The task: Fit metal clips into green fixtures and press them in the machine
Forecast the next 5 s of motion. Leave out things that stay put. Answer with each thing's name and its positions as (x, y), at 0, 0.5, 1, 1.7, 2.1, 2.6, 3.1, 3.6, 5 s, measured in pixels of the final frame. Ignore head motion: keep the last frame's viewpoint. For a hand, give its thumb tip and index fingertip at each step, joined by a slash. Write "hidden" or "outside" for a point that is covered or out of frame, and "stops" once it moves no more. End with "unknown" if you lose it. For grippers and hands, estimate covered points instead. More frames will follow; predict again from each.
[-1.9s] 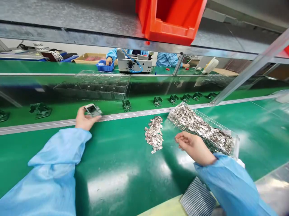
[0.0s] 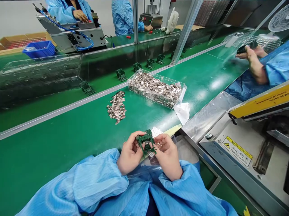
green plastic fixture: hidden hidden hidden hidden hidden outside outside outside (202, 154)
green plastic fixture: (147, 143) (147, 146) (152, 131) (164, 127) (162, 130) (167, 138) (169, 139) hidden outside
left hand: (145, 143)/(145, 135) (145, 146)/(146, 138) (154, 135)/(148, 126) (164, 129)/(159, 121) (163, 133)/(159, 124) (163, 140)/(164, 129) (166, 142)/(167, 131) outside (213, 164)/(218, 149)
right hand: (149, 144)/(155, 141) (148, 148)/(158, 145) (167, 149)/(164, 150) (153, 155)/(154, 163) (172, 147)/(170, 149) (167, 138)/(167, 141) (172, 149)/(180, 133) unknown

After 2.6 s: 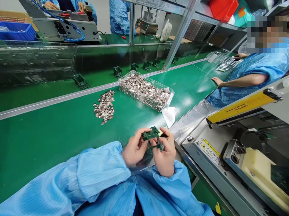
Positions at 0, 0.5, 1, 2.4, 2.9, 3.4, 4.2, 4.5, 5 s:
green plastic fixture: (281, 179) (281, 179) (281, 179) (183, 154) (160, 126) (49, 88) (62, 84) stops
green plastic fixture: (153, 139) (153, 140) outside outside hidden hidden hidden hidden hidden
left hand: (149, 141)/(151, 131) (151, 143)/(153, 132) (274, 193)/(287, 172) (191, 163)/(196, 150) (152, 139)/(162, 119) (47, 88)/(29, 81) outside outside (4, 108)/outside
right hand: (153, 139)/(153, 142) (157, 150)/(164, 134) outside unknown

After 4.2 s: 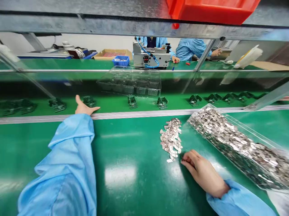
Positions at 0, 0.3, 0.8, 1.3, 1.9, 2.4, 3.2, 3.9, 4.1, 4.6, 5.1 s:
green plastic fixture: (89, 102) (90, 104) (94, 106) (109, 109) outside outside outside outside outside outside outside
small metal clip: hidden hidden (206, 170) (236, 210) outside outside hidden hidden hidden hidden hidden
left hand: (100, 105)/(76, 96) (101, 106)/(85, 99) (105, 112)/(88, 101) (123, 112)/(111, 117) outside outside outside outside outside outside outside/(240, 213)
right hand: (182, 159)/(184, 163) (189, 164)/(187, 169) (209, 169)/(206, 172) (247, 215)/(231, 202) outside outside outside outside outside outside outside

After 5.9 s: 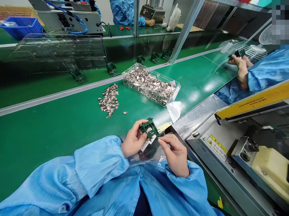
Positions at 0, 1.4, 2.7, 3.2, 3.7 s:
green plastic fixture: hidden outside (200, 152) (200, 153) hidden
green plastic fixture: (149, 129) outside outside hidden hidden
left hand: (149, 133)/(147, 122) (241, 183)/(265, 169) (200, 162)/(208, 147) (200, 155)/(205, 143) unknown
right hand: (160, 141)/(158, 141) outside unknown

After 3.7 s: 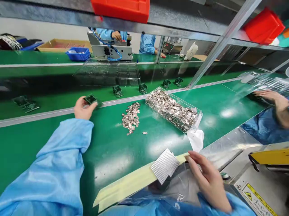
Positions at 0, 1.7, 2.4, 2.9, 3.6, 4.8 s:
green plastic fixture: (25, 104) (109, 126) (174, 180) (169, 178) (167, 181) (181, 163)

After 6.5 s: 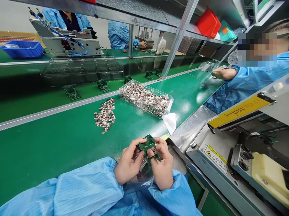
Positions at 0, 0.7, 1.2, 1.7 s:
green plastic fixture: hidden outside outside (264, 190)
green plastic fixture: (149, 148) (205, 197) outside outside
left hand: (144, 151)/(146, 142) (180, 186)/(191, 161) outside (219, 181)/(211, 157)
right hand: (148, 148)/(149, 152) outside/(221, 182) outside outside

